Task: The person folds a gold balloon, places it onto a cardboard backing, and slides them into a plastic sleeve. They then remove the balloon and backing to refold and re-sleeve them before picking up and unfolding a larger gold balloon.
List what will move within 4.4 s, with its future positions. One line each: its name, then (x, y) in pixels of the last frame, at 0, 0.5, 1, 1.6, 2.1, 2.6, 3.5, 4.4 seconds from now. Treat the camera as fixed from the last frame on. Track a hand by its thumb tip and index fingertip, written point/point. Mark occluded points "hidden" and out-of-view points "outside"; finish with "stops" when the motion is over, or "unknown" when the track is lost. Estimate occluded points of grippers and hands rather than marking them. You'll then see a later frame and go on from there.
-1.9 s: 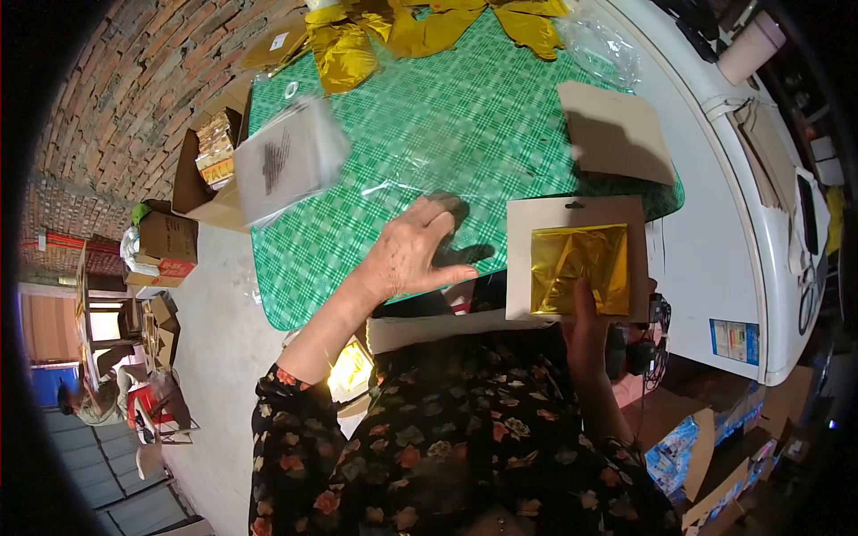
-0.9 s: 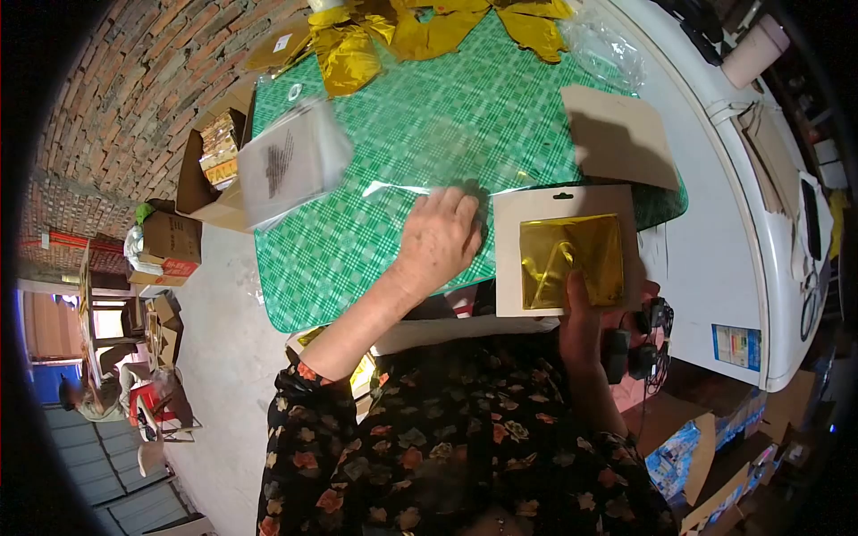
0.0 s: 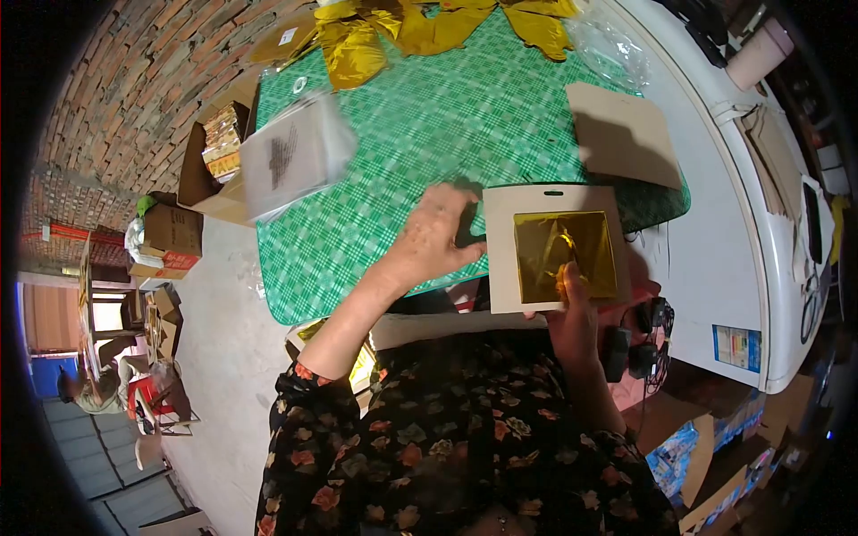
folded gold foil balloon: (564, 256) (565, 271) (569, 254) (568, 271) (536, 285) (529, 281) (507, 274) (519, 245)
cardboard backing with hang slot: (556, 249) (560, 259) (559, 246) (564, 260) (529, 275) (519, 275) (504, 265) (514, 237)
clear plastic sleeve with warning text: (449, 147) (448, 151) (449, 150) (451, 153) (452, 152) (448, 156) (445, 157) (470, 152)
left hand: (478, 239)/(474, 196) (470, 227)/(469, 217) (473, 246)/(472, 209) (473, 220)/(470, 213) (478, 218)/(466, 212) (483, 228)/(472, 220) (480, 231)/(485, 212) (452, 215)/(442, 199)
right hand: (568, 267)/(556, 256) (589, 282)/(600, 262) (545, 285)/(559, 258) (572, 287)/(570, 271) (541, 305)/(536, 285) (537, 288)/(530, 274) (509, 296)/(506, 272) (525, 257)/(502, 256)

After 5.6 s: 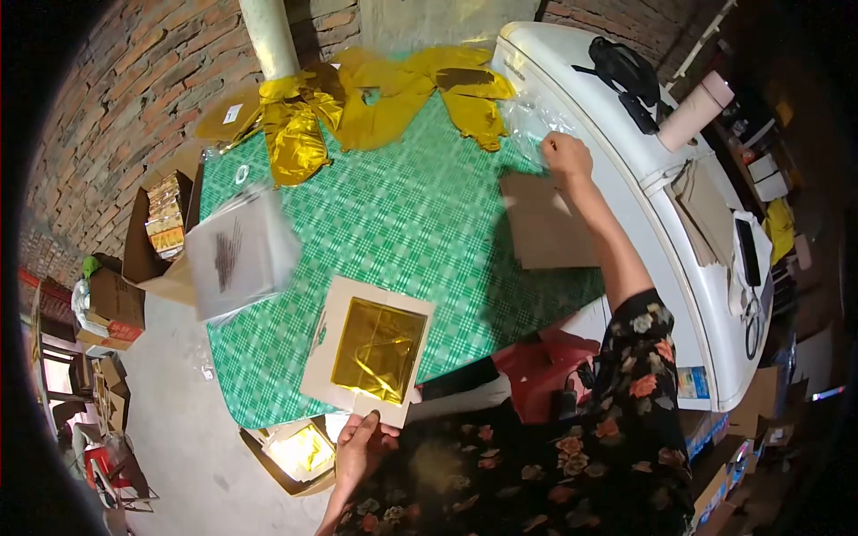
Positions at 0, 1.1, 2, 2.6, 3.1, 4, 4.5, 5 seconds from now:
folded gold foil balloon: (378, 350) (391, 364) (410, 377) (426, 401) (421, 415) (414, 416) (414, 409) (415, 406)
cardboard backing with hang slot: (369, 350) (382, 361) (397, 371) (417, 394) (414, 405) (407, 407) (407, 400) (409, 396)
clear plastic sleeve with warning text: (322, 332) (346, 331) (373, 333) (403, 354) (403, 365) (397, 369) (402, 362) (404, 361)
left hand: (371, 415)/(380, 412) (371, 415)/(381, 411) (378, 420)/(384, 412) (380, 435)/(387, 422) (368, 435)/(372, 406) (369, 435)/(374, 416) (362, 435)/(368, 418) (365, 429)/(372, 424)
right hand: (547, 143)/(545, 149) (549, 160)/(558, 159) (460, 355)/(471, 353) (478, 371)/(476, 361) (482, 402)/(472, 403) (471, 413)/(463, 417) (471, 410)/(469, 422) (473, 414)/(458, 406)

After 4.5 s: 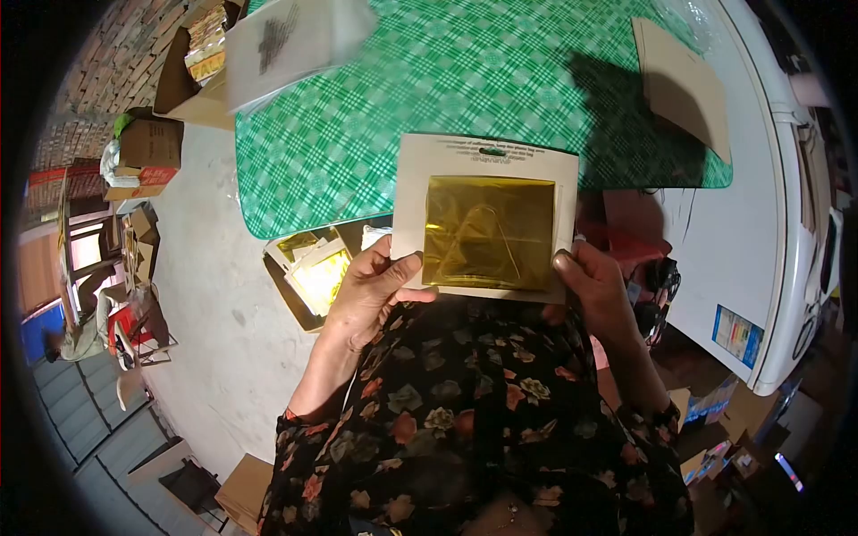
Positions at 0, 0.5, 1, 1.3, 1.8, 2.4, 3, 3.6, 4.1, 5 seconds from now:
folded gold foil balloon: (489, 232) (490, 230) (490, 220) (490, 195) (497, 174) (497, 177) (488, 178) (491, 149) (494, 97) (496, 83)
cardboard backing with hang slot: (484, 217) (486, 214) (488, 204) (486, 182) (487, 162) (492, 164) (482, 166) (488, 137) (488, 87) (487, 77)
clear plastic sleeve with warning text: (489, 163) (491, 166) (492, 160) (484, 141) (485, 119) (490, 125) (480, 141) (488, 126) (488, 89) (487, 77)
left hand: (409, 258)/(421, 236) (415, 249)/(424, 248) (423, 253)/(426, 220) (423, 234)/(429, 209) (421, 213)/(430, 229) (425, 216)/(434, 208) (412, 227)/(429, 255) (398, 198)/(424, 236) (394, 195)/(390, 196) (485, 145)/(500, 107)
right hand: (559, 255)/(550, 272) (557, 262)/(538, 247) (557, 258)/(544, 231) (555, 251)/(544, 220) (566, 209)/(544, 202) (557, 216)/(535, 206) (550, 224)/(537, 229) (554, 202)/(538, 213) (561, 210)/(576, 199) (490, 204)/(503, 161)

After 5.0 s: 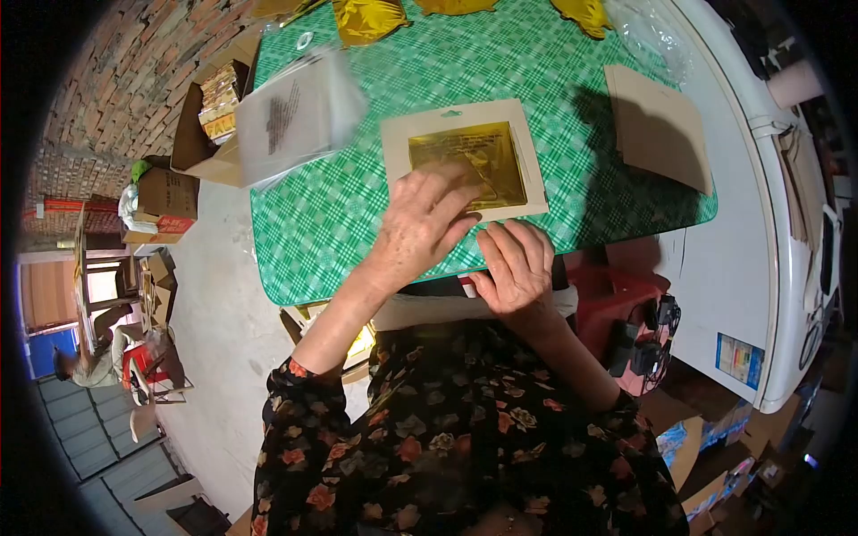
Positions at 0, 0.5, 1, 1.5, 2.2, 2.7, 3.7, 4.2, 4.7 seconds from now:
left hand: (467, 222)/(477, 188) (481, 224)/(502, 181) (480, 221)/(508, 175) (476, 211)/(504, 164) (508, 179)/(524, 134) (510, 190)/(519, 142) (505, 194)/(508, 130) (487, 223)/(505, 171) (487, 221)/(499, 166)
right hand: (477, 274)/(484, 236) (479, 271)/(486, 240) (485, 268)/(487, 242) (490, 265)/(487, 242) (492, 262)/(489, 243) (491, 262)/(489, 237) (474, 292)/(486, 243) (472, 290)/(485, 243) unknown

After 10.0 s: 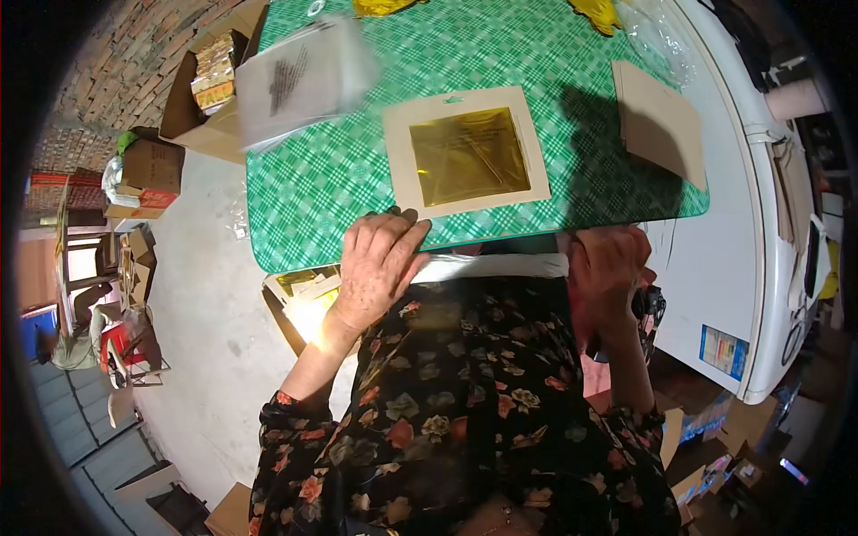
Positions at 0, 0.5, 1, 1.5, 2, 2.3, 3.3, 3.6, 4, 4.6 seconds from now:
folded gold foil balloon: (469, 158) (469, 158) (463, 178) (456, 173) stops
cardboard backing with hang slot: (465, 151) (465, 151) (458, 172) (450, 169) stops
clear plastic sleeve with warning text: (465, 154) (465, 161) (457, 176) (452, 174) (445, 170) stops
left hand: (421, 257)/(424, 224) (423, 256)/(422, 233) (414, 251)/(409, 244) (409, 237)/(406, 227) (408, 237)/(405, 222) (402, 242)/(406, 206) (495, 240)/(480, 176) (451, 244)/(429, 183) (406, 256)/(372, 203) (376, 262)/(359, 235)
right hand: (580, 246)/(583, 233) (549, 241)/(551, 216) (546, 235)/(550, 228) (538, 214)/(547, 214) (529, 206)/(542, 207) (529, 204)/(539, 203) (545, 193)/(537, 183) (547, 192)/(537, 181) (543, 202)/(547, 188) (517, 120)/(517, 103)

